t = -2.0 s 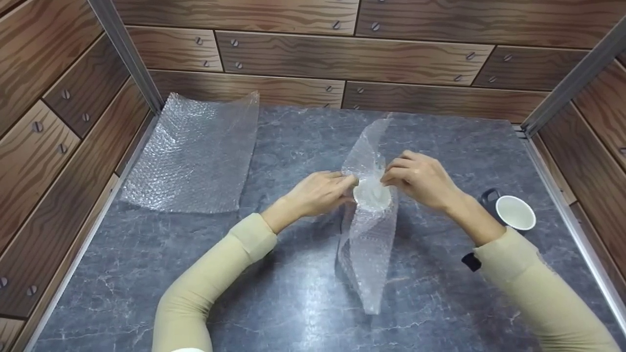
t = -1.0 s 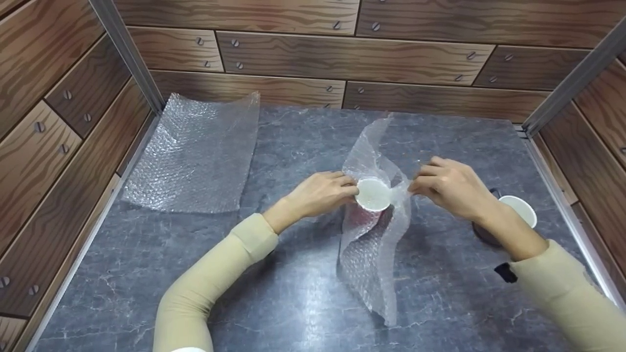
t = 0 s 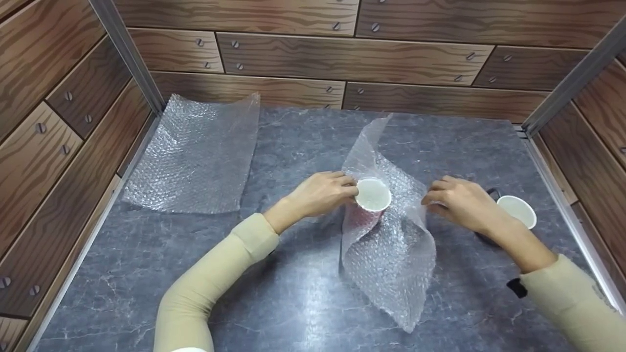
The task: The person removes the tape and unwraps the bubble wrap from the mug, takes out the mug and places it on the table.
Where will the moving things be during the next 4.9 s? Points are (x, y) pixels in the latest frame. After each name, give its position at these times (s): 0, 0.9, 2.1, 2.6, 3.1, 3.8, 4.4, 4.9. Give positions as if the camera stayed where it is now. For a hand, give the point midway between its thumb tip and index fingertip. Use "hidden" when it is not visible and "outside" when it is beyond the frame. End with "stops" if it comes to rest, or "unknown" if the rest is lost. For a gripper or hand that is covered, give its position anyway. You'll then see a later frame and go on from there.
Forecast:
left hand: (363, 203) (363, 203) (365, 206) (383, 224) (381, 224) (379, 216) (368, 210) (347, 202)
right hand: (431, 211) (410, 207) (393, 213) stops

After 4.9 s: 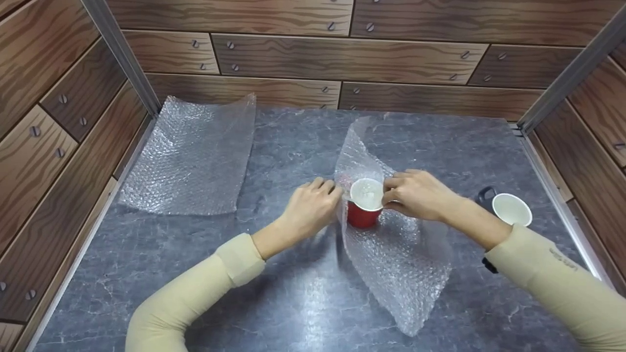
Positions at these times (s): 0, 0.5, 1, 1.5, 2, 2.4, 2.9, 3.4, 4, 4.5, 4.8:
left hand: (343, 201) (327, 203) (311, 213) (307, 219) (331, 218) (354, 235) (349, 232) (328, 226) (313, 229) stops

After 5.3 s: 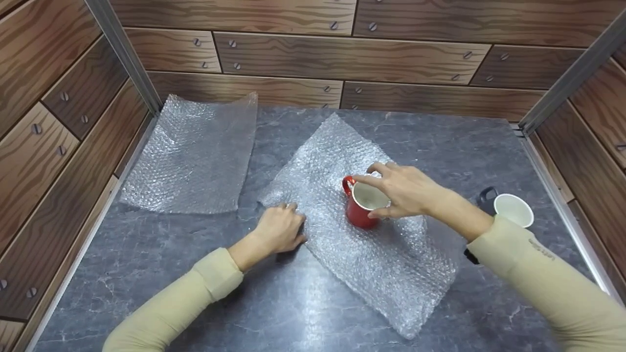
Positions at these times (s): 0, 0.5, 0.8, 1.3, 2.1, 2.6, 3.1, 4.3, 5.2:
red mug with white interior: (366, 203) (366, 203) (366, 204) (376, 202) (407, 190) (420, 183) (438, 176) (470, 169) (474, 171)
right hand: (369, 201) (367, 207) (368, 208) (379, 206) (411, 190) (424, 184) (441, 176) (472, 167) (476, 167)

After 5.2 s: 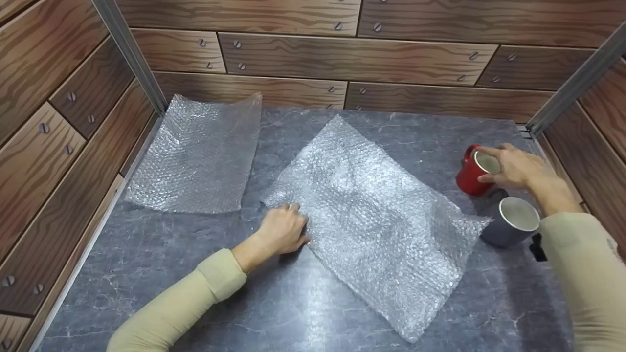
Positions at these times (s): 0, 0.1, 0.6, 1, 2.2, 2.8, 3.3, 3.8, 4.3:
clear bubble wrap sheet: (370, 219) (369, 219) (370, 219) (368, 217) (358, 212) (355, 212) (352, 210) (345, 204) (337, 195)
left hand: (315, 233) (314, 233) (315, 233) (313, 230) (304, 219) (300, 215) (303, 214) (317, 227) (333, 247)
right hand: (481, 169) (480, 168) (474, 166) (453, 176) (425, 230) (425, 240) (421, 242) (408, 240) (396, 236)

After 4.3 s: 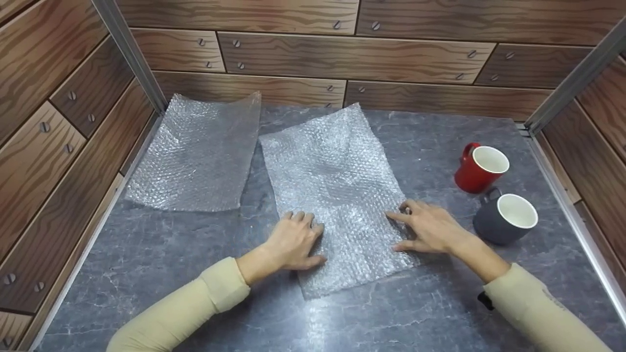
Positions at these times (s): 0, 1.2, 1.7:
clear bubble wrap sheet: (335, 193) (326, 177) (321, 172)
left hand: (332, 245) (313, 229) (302, 220)
right hand: (395, 234) (377, 230) (368, 228)

